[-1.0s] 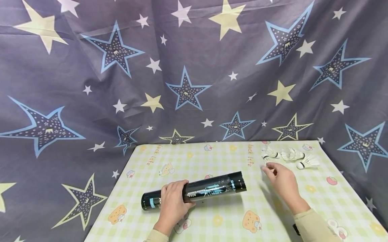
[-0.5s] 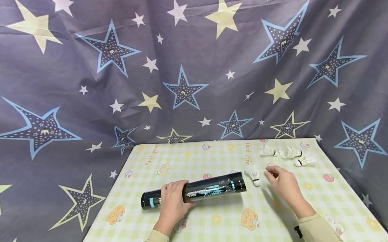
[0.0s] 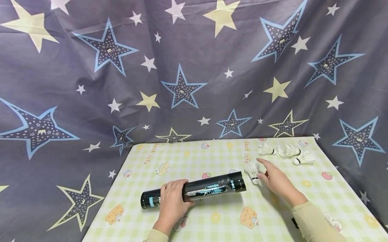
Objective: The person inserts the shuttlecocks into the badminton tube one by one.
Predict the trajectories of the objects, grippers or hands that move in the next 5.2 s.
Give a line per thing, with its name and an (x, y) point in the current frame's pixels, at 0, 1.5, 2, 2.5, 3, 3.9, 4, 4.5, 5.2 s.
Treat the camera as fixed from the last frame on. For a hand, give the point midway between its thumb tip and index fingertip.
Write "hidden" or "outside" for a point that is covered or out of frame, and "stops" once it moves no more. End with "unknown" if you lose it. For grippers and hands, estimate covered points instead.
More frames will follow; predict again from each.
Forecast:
white feather shuttlecock: (304, 159) (304, 159) (304, 159) (304, 159) (304, 159) (302, 160) (302, 159) (292, 163) (277, 167)
right hand: (252, 166) (240, 174) (236, 178) (234, 177) (233, 177) (302, 154) (303, 154) unknown

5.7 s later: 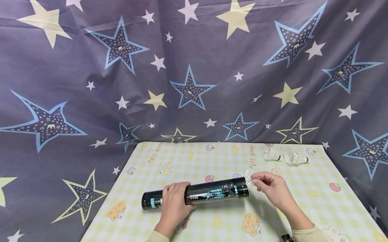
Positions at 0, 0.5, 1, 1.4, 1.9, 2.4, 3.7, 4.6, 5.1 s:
white feather shuttlecock: (289, 157) (289, 157) (289, 157) (289, 157) (289, 157) (289, 157) (289, 157) (299, 161) (305, 173)
white feather shuttlecock: (299, 159) (299, 159) (299, 159) (299, 159) (299, 159) (299, 159) hidden (309, 155) (292, 172)
right hand: (248, 178) (244, 183) (241, 188) (241, 187) (240, 188) (243, 188) (292, 156) (302, 161) (300, 164)

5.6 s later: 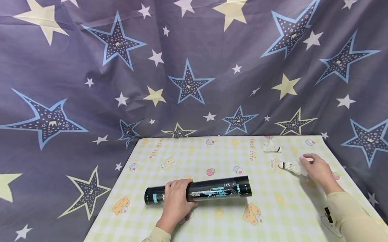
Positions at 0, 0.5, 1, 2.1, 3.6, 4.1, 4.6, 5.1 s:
white feather shuttlecock: (302, 167) (298, 167) (291, 166) (299, 157) (250, 179) hidden hidden hidden
white feather shuttlecock: (289, 166) (285, 166) (278, 166) stops
right hand: (298, 155) (291, 161) (283, 162) (296, 152) (245, 177) (242, 178) stops

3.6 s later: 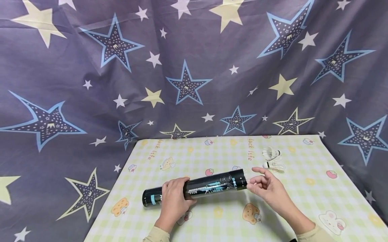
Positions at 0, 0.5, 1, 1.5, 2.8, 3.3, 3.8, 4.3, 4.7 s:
white feather shuttlecock: (274, 165) (274, 165) (274, 165) (274, 165) (271, 170) (258, 178) (249, 180) (250, 180) hidden
right hand: (243, 177) (240, 178) (240, 178) (240, 179) (270, 163) (258, 171) (240, 179) (240, 181) (239, 183)

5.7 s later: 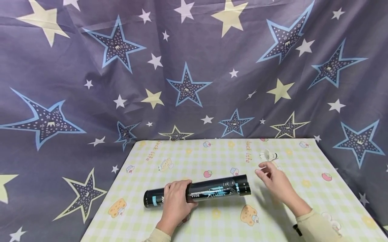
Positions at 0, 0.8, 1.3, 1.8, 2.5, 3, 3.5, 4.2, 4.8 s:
black badminton tube: (197, 191) (197, 192) (196, 191) (193, 184) (190, 179) (190, 179) (193, 181) (196, 181) (190, 179)
white feather shuttlecock: (268, 156) (266, 158) (274, 162) (275, 164) (241, 168) (240, 169) hidden hidden hidden
left hand: (190, 191) (190, 192) (190, 191) (185, 184) (184, 180) (184, 180) (187, 181) (189, 182) (185, 179)
right hand: (251, 168) (265, 162) (277, 159) (273, 159) (237, 173) (236, 171) (232, 173) (236, 173) (251, 173)

